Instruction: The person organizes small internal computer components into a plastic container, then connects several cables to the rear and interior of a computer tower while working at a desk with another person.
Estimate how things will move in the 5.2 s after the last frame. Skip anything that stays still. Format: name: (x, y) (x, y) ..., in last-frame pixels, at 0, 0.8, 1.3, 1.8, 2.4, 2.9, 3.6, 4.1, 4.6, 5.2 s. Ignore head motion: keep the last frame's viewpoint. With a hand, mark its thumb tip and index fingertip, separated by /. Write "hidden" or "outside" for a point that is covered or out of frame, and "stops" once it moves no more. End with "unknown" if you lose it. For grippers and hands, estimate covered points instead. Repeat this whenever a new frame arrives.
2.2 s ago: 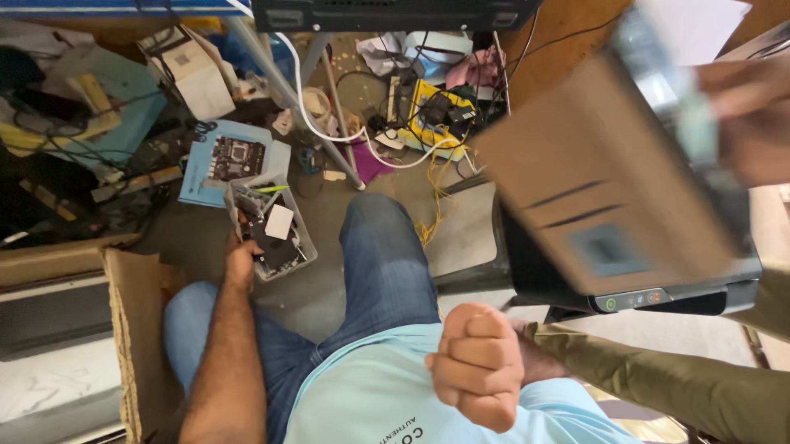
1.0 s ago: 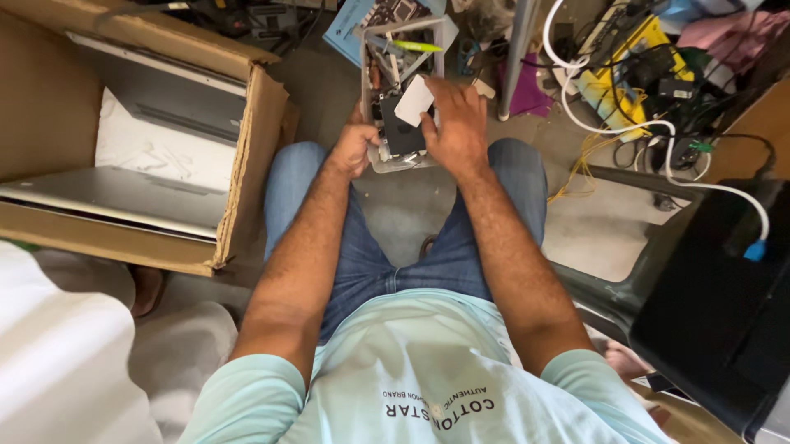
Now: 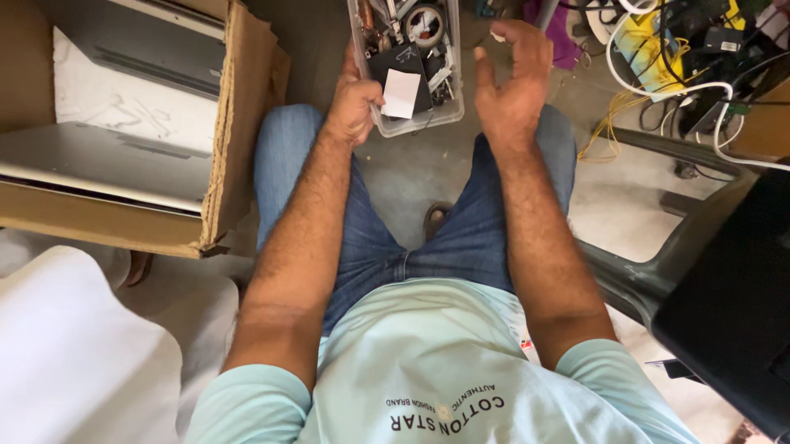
clear plastic container of parts: (409, 59) (402, 59) (407, 70) (410, 92) (407, 101) (407, 102) (402, 94) (394, 84) stops
black flat plate with white label: (400, 81) (386, 73) (396, 90) (443, 78) (439, 77) (423, 78) (396, 103) (386, 99) (388, 107) (392, 114)
left hand: (379, 97)/(370, 27) (378, 96)/(364, 24) (385, 102)/(370, 30) (379, 103)/(378, 56) (387, 106)/(382, 86) (387, 107)/(385, 82) (393, 116)/(374, 58) (394, 112)/(378, 53) (397, 116)/(378, 59) (398, 125)/(383, 70)
right hand: (483, 56)/(499, 27) (411, 79)/(423, 52) (409, 96)/(429, 83) (466, 59)/(491, 78) (481, 48)/(500, 53) (468, 50)/(483, 46) (446, 123)/(449, 122) (437, 110)/(429, 103) (441, 114)/(436, 100) (429, 129)/(439, 95)

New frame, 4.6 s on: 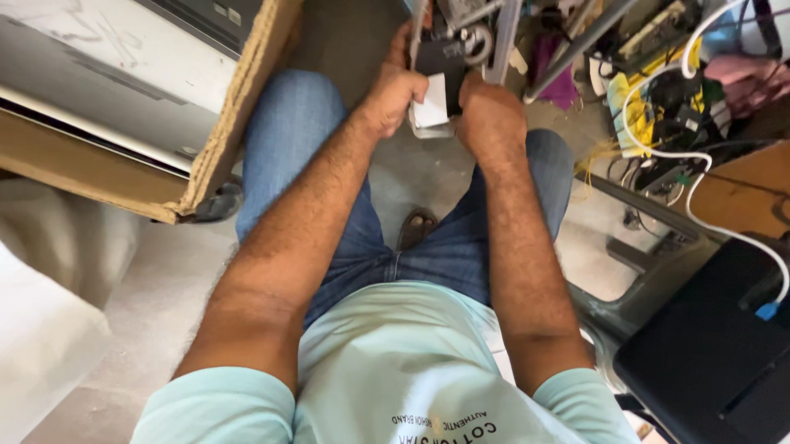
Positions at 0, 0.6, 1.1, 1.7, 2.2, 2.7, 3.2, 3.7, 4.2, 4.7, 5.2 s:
clear plastic container of parts: (459, 57) (513, 76) (534, 57) (661, 58) (734, 84) (585, 117) (500, 86) (533, 95) hidden hidden hidden
black flat plate with white label: (437, 81) (483, 113) (510, 102) (636, 103) (730, 125) (592, 170) (515, 124) (544, 149) hidden hidden hidden
small USB dongle: hidden hidden (478, 114) (519, 121) (526, 124) (466, 162) (399, 175) (416, 233) (452, 354) outside hidden
left hand: (420, 93)/(417, 22) (412, 101)/(415, 35) (411, 89)/(405, 20) (407, 88)/(399, 24) (404, 83)/(398, 10) (387, 56)/outside (370, 10)/outside (369, 12)/outside (382, 118)/(371, 134) outside unknown
right hand: (464, 110)/(468, 94) (441, 120)/(465, 90) (483, 118)/(483, 92) (528, 119)/(520, 108) (537, 125)/(530, 115) (469, 141)/(458, 154) (396, 187)/(385, 179) (380, 144)/(374, 137) (354, 169)/(358, 161) outside unknown

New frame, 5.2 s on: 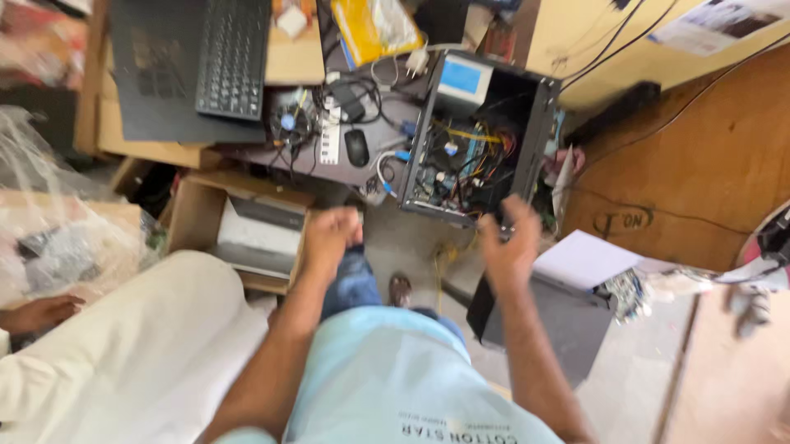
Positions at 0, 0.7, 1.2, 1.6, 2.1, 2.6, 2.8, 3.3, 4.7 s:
small USB dongle: (359, 218) hidden hidden (406, 143) (417, 143) hidden hidden hidden hidden
open black computer tower: (479, 142) (496, 132) (493, 135) (504, 138) (507, 136) (500, 133) stops
left hand: (355, 219)/(358, 217) (421, 105)/(422, 101) (432, 113)/(432, 108) (402, 141)/(403, 139) (420, 146)/(420, 137) (428, 147)/(431, 139) (426, 145)/(433, 138) (424, 147)/(431, 137) (426, 147)/(428, 147)
right hand: (487, 219)/(507, 203) (568, 182)/(589, 176) (567, 182)/(587, 174) (576, 179)/(595, 172) (579, 175)/(598, 168) (569, 172)/(586, 163) (566, 172)/(584, 163) (557, 171)/(575, 161) (551, 172)/(570, 163)

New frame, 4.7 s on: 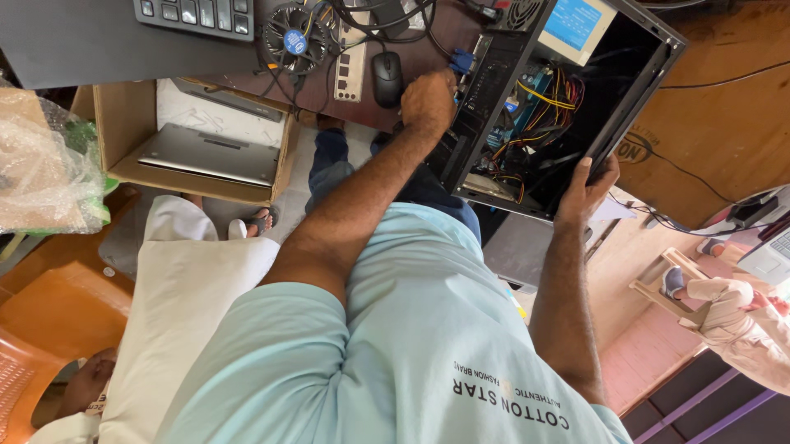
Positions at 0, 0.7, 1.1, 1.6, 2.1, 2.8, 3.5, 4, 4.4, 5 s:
open black computer tower: (553, 105) (556, 101) (557, 99) (560, 98) (559, 101) (569, 102) (569, 103) (568, 107) (567, 109) (559, 117)
left hand: (453, 87)/(453, 86) (457, 81)/(450, 82) (464, 80)/(454, 84) (462, 82)/(454, 85) (468, 88)/(457, 89) (458, 98)/(464, 83) stops

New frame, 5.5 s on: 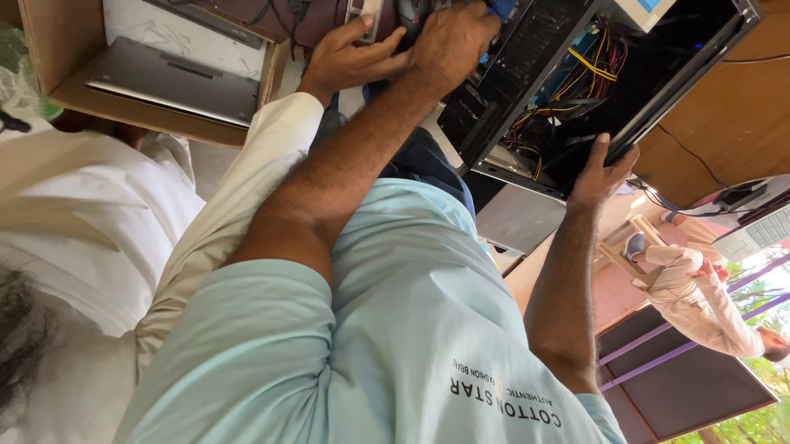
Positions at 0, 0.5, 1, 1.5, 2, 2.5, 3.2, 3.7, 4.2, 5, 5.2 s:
small USB dongle: hidden hidden hidden hidden hidden hidden (608, 103) (592, 51) (678, 10) (690, 9) (676, 10)
open black computer tower: (590, 80) (590, 79) (587, 80) (581, 91) (562, 85) (577, 64) (617, 35) outside outside outside outside
left hand: (481, 36)/(481, 36) (484, 41)/(481, 30) (475, 24)/(478, 18) (485, 33)/(485, 32) (460, 26)/(465, 21) (552, 97)/(569, 64) (598, 32)/outside outside outside outside outside
right hand: (605, 136)/(620, 133) (605, 136)/(620, 135) (603, 138)/(617, 136) (599, 145)/(616, 142) (584, 135)/(596, 131) (581, 130)/(620, 109) (602, 111)/(613, 106) (589, 60)/(596, 54) (675, 16)/(684, 9) (685, 18)/(700, 6) (684, 9)/(678, 7)

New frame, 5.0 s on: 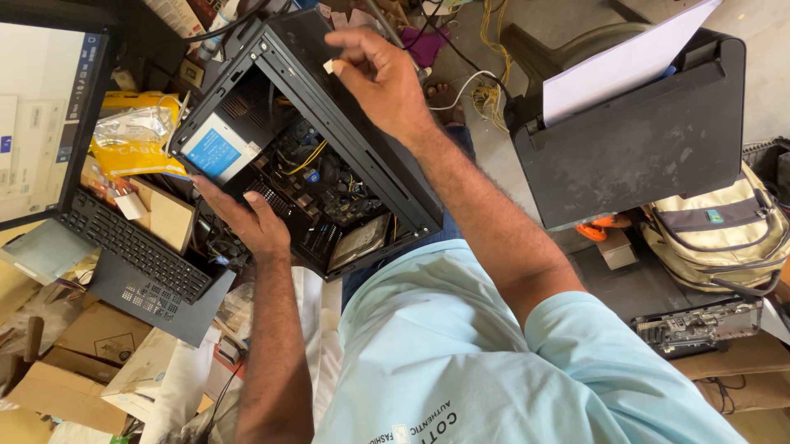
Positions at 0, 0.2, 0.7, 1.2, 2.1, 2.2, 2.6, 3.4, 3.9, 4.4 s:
small USB dongle: (330, 67) (335, 72) (333, 72) (328, 74) (321, 78) (322, 74) (317, 66) (324, 79) (338, 75) (340, 107)
open black computer tower: (306, 146) (307, 146) (312, 145) (309, 147) (292, 172) (295, 171) (291, 157) (314, 153) stops
left hand: (250, 191)/(197, 177) (250, 191)/(198, 177) (254, 192)/(205, 176) (255, 194)/(203, 179) (242, 195)/(188, 188) (243, 191)/(189, 183) (236, 191)/(182, 183) (250, 191)/(202, 175) (247, 192)/(200, 176) (247, 197)/(197, 181)
right hand: (339, 68)/(335, 47) (336, 63)/(337, 64) (331, 62)/(342, 62) (332, 67)/(338, 59) (322, 71)/(322, 64) (324, 70)/(323, 64) (330, 66)/(325, 54) (327, 75)/(326, 69) (350, 84)/(338, 67) (347, 105)/(342, 94)

